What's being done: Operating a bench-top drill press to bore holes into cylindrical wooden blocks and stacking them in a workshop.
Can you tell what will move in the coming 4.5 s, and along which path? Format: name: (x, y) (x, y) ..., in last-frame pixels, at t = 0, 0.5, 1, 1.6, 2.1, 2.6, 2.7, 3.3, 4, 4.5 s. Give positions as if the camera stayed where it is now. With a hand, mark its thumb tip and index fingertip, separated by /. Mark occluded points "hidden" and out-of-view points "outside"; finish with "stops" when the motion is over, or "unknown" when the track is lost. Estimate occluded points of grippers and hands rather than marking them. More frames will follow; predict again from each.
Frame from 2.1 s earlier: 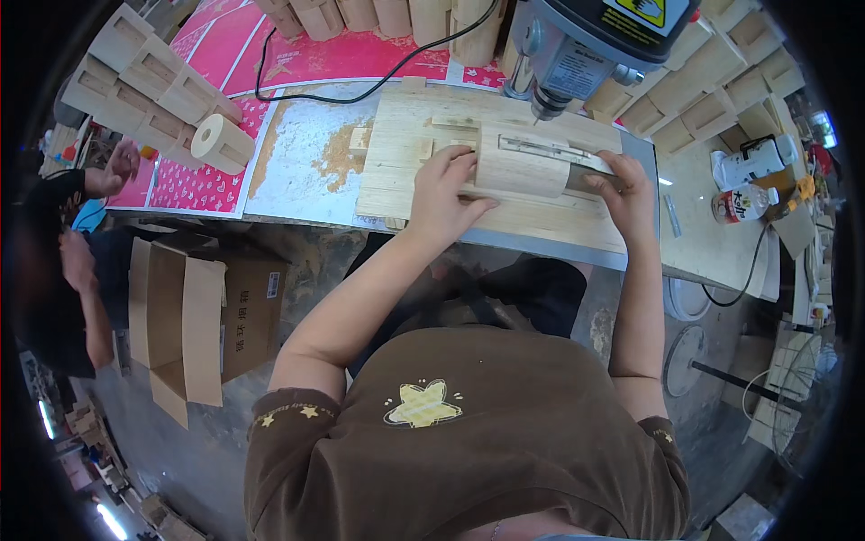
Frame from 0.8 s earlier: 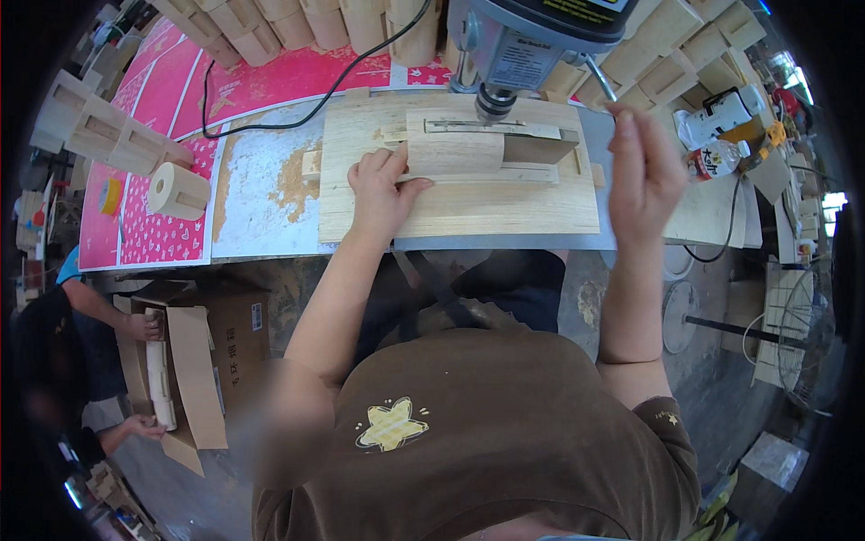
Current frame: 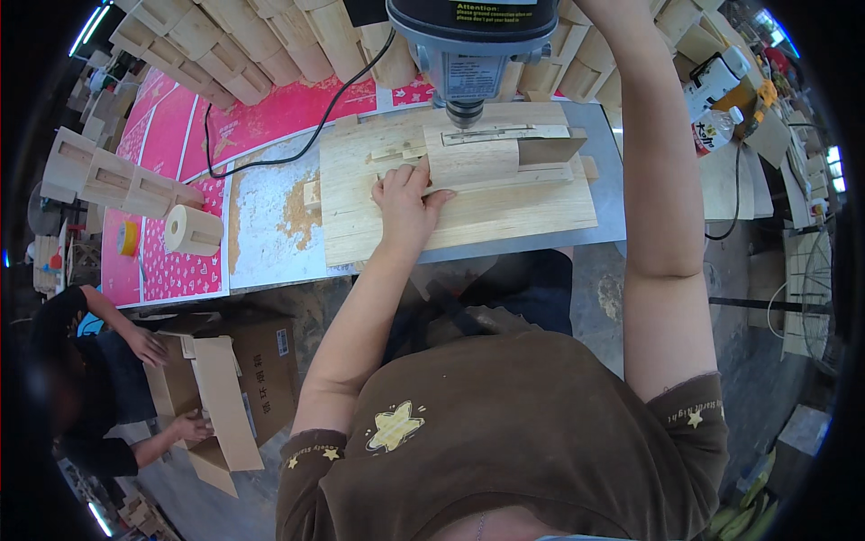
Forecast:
cylindrical wooden block: (472, 154) (472, 156) (471, 152) (392, 202) (426, 204) (451, 153) (441, 153) (441, 158) (439, 157) (474, 153)
wooden drilling jig with metal guide: (524, 153) (521, 153) (524, 152) (505, 181) (495, 193) (502, 150) (493, 151) (495, 155) (494, 155) (526, 152)
drill press feed lever with red knob: (562, 24) (545, 94) (557, 25) hidden hidden hidden hidden (570, 20) (568, 75) (576, 53)
left hand: (451, 195)/(432, 158) (450, 196)/(430, 159) (456, 192)/(438, 164) (376, 236)/(360, 218) (394, 187)/(392, 209) (441, 208)/(405, 161) (432, 202)/(395, 159) (426, 202)/(401, 160) (426, 203)/(401, 160) (453, 197)/(431, 154)
right hand: outside (534, 135)/(532, 135) outside (548, 172)/(550, 154) (534, 186)/(535, 165) (524, 148)/(523, 121) (518, 152)/(516, 126) outside (580, 101)/(582, 107) (598, 34)/(596, 51)

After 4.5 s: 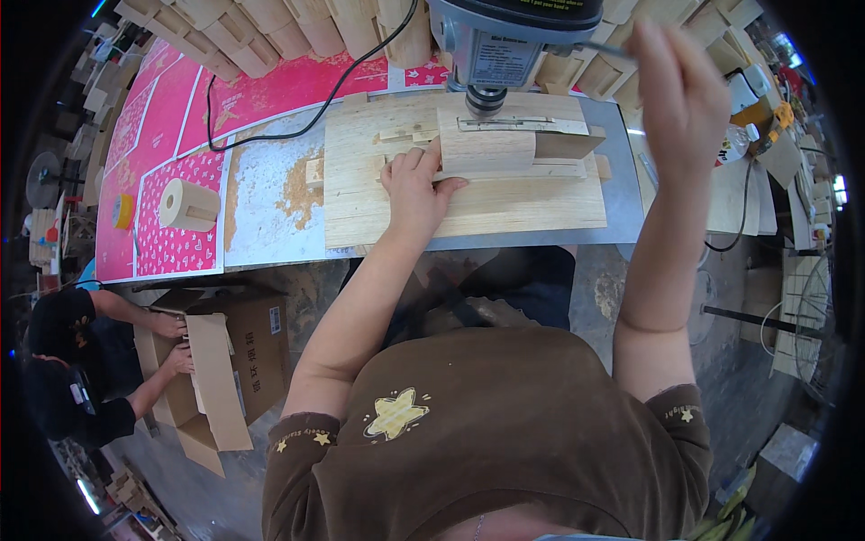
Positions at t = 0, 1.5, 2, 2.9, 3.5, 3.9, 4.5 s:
cylindrical wooden block: (487, 141) (444, 171) (406, 197) (471, 157) (454, 140) stops
wooden drilling jig with metal guide: (541, 145) (523, 165) (513, 186) (527, 160) (509, 145) stops
drill press feed lever with red knob: (608, 51) hidden hidden hidden hidden (609, 54) (595, 71)
left hand: (462, 184)/(443, 139) (417, 216)/(397, 195) (371, 181)/(369, 207) (456, 217)/(429, 167) (432, 186)/(412, 148) stops
right hand: (636, 36)/(631, 53) (566, 159)/(566, 139) (557, 182)/(560, 158) (545, 160)/(548, 124) outside (641, 34)/(626, 37) (615, 99)/(607, 99)

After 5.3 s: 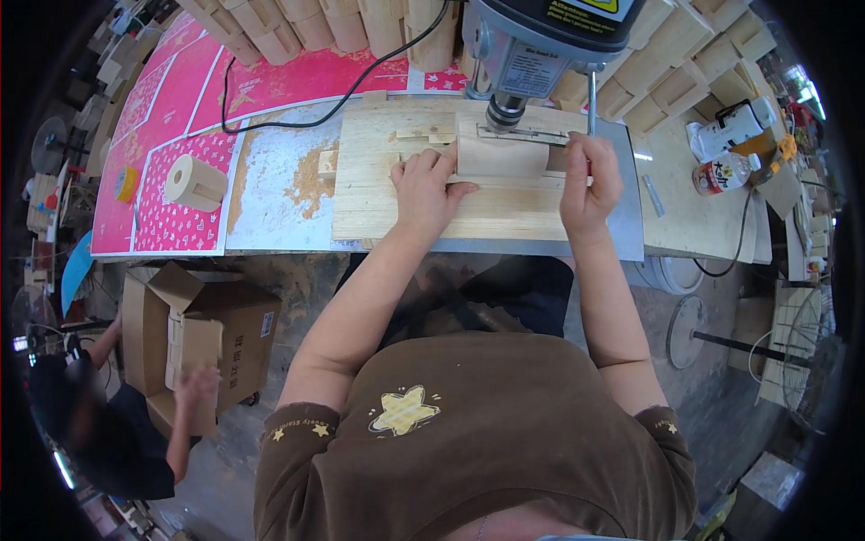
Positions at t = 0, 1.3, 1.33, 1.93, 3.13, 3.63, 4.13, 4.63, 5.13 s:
cylindrical wooden block: (501, 146) (298, 182) (282, 181) (164, 156) (142, 161) (139, 153) (139, 153) (139, 153) hidden
wooden drilling jig with metal guide: (551, 156) (510, 229) (508, 235) (502, 238) (503, 243) (510, 226) (509, 228) (507, 228) (515, 235)
drill press feed lever with red knob: (592, 104) hidden hidden hidden hidden outside stops
left hand: (472, 190)/(460, 142) (296, 178)/(282, 157) (277, 178)/(261, 157) (169, 143)/(151, 148) (193, 136)/(147, 177) outside outside unknown
right hand: (580, 146)/(578, 138) (572, 224)/(571, 200) (568, 230)/(566, 206) (558, 236)/(560, 212) (557, 248)/(559, 228) (560, 244)/(567, 223) (551, 247)/(561, 225) (554, 246)/(563, 224) (567, 259)/(575, 240)

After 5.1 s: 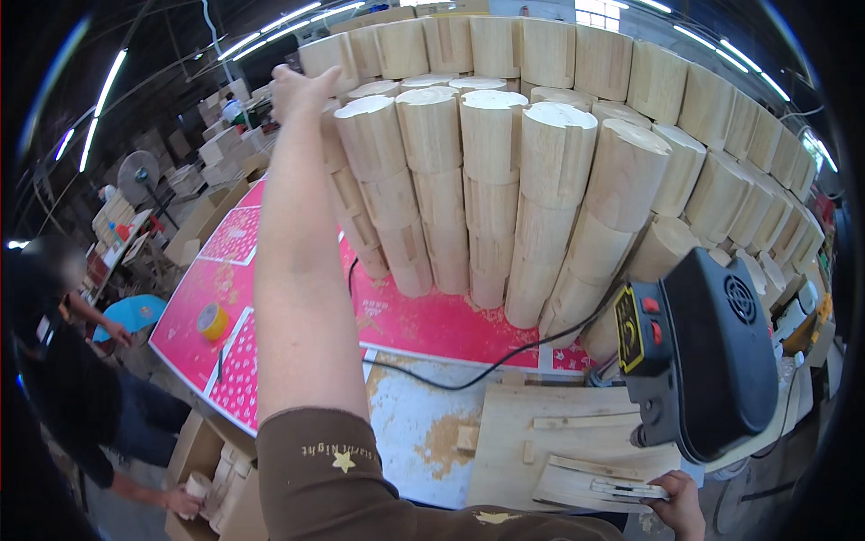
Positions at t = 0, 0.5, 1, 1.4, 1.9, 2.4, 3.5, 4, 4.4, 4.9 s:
cylindrical wooden block: (319, 115) (323, 49) (476, 386) (533, 461) (550, 461) (595, 441) (575, 417) (578, 419) (599, 415) (590, 416)
wooden drilling jig with metal guide: (605, 490) (601, 488) (603, 472) (614, 455) (619, 461) (639, 448) (624, 429) (625, 431) (644, 427) (636, 425)
drill press feed lever with red knob: (760, 340) (760, 340) (760, 340) hidden hidden hidden (719, 416) (708, 423) (738, 361) (688, 409)
left hand: (337, 69)/(284, 69) (339, 64)/(300, 59) (475, 411)/(457, 355) (541, 475)/(538, 446) (571, 463)/(564, 434) (583, 484)/(567, 453) (553, 458)/(551, 433) (554, 458)/(555, 432) (574, 455)/(576, 429) (568, 455)/(563, 436)
right hand: (644, 503)/(653, 489) (651, 499)/(649, 480) (639, 482)/(648, 462) (650, 453)/(652, 436) (649, 460)/(652, 442) (651, 446)/(657, 427) (730, 417)/(729, 407) (704, 435)/(702, 439) (760, 318)/(746, 307) (661, 446)/(667, 441)

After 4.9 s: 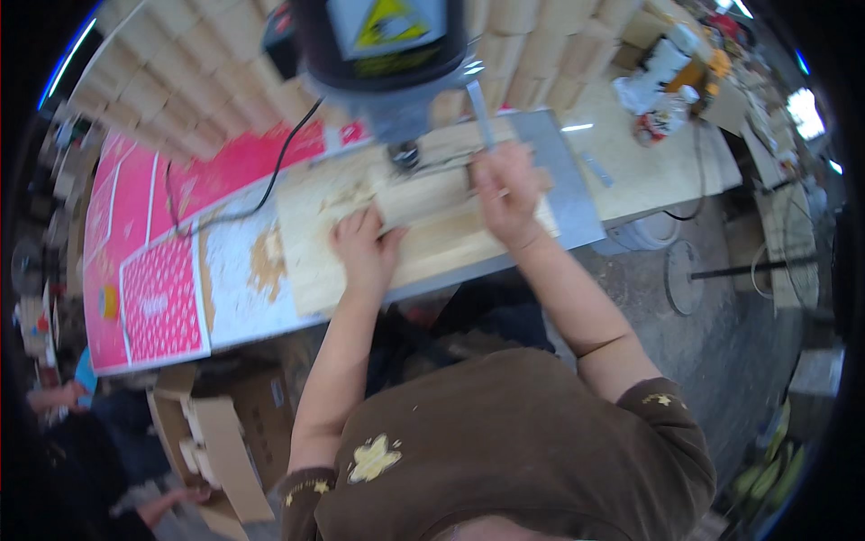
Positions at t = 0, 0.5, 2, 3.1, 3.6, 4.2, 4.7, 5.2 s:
cylindrical wooden block: (422, 185) (411, 191) (399, 222) (397, 187) (397, 188) (428, 178) stops
wooden drilling jig with metal guide: (469, 174) (468, 177) (454, 207) (449, 180) (451, 180) (480, 171) stops
drill press feed lever with red knob: (481, 115) (454, 39) hidden (534, 0) (521, 92) (519, 21) (512, 102) (514, 26)
left hand: (400, 230)/(381, 210) (406, 230)/(389, 212) (360, 211)/(362, 238) (385, 237)/(357, 202) (384, 239)/(357, 205) (408, 230)/(384, 192) stops
right hand: (473, 173)/(475, 163) outside (478, 197)/(479, 172) outside (502, 144)/(497, 143) outside (489, 158)/(485, 155) outside

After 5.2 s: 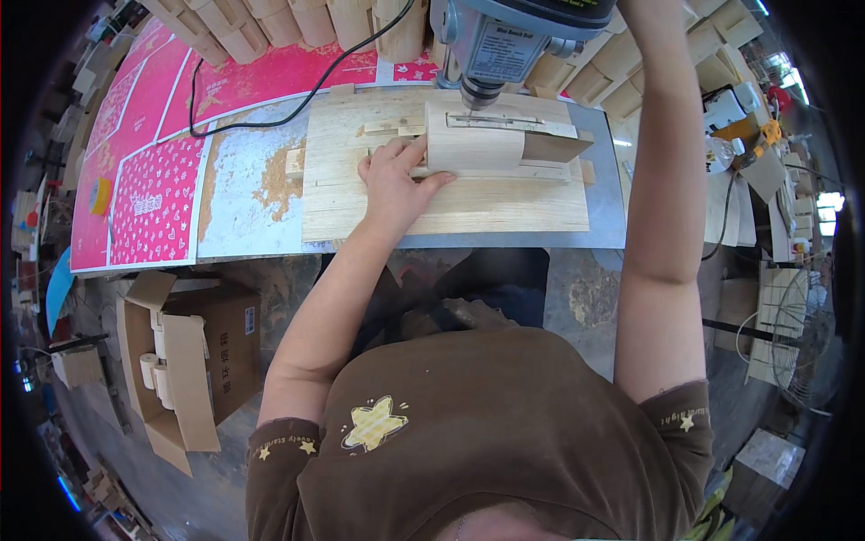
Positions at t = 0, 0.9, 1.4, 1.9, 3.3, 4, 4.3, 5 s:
cylindrical wooden block: (474, 137) (373, 191) (469, 160) (455, 135) (436, 138) (473, 139) stops
wooden drilling jig with metal guide: (530, 146) (488, 183) (524, 167) (509, 141) (496, 144) (528, 144) (525, 143) (532, 144)
drill press feed lever with red knob: (605, 23) hidden hidden hidden (570, 87) (591, 76) (568, 88) hidden
left hand: (448, 180)/(433, 141) (333, 173)/(339, 192) (443, 206)/(418, 166) (420, 189)/(403, 140) (400, 185)/(388, 148) (433, 182)/(423, 143) (432, 182)/(421, 143) (449, 176)/(431, 144)
right hand: outside (531, 181)/(537, 157) (539, 169)/(546, 144) (523, 144)/(525, 116) (553, 131)/(553, 128) (601, 109)/(591, 115) (551, 130)/(549, 129) (554, 125)/(556, 97)

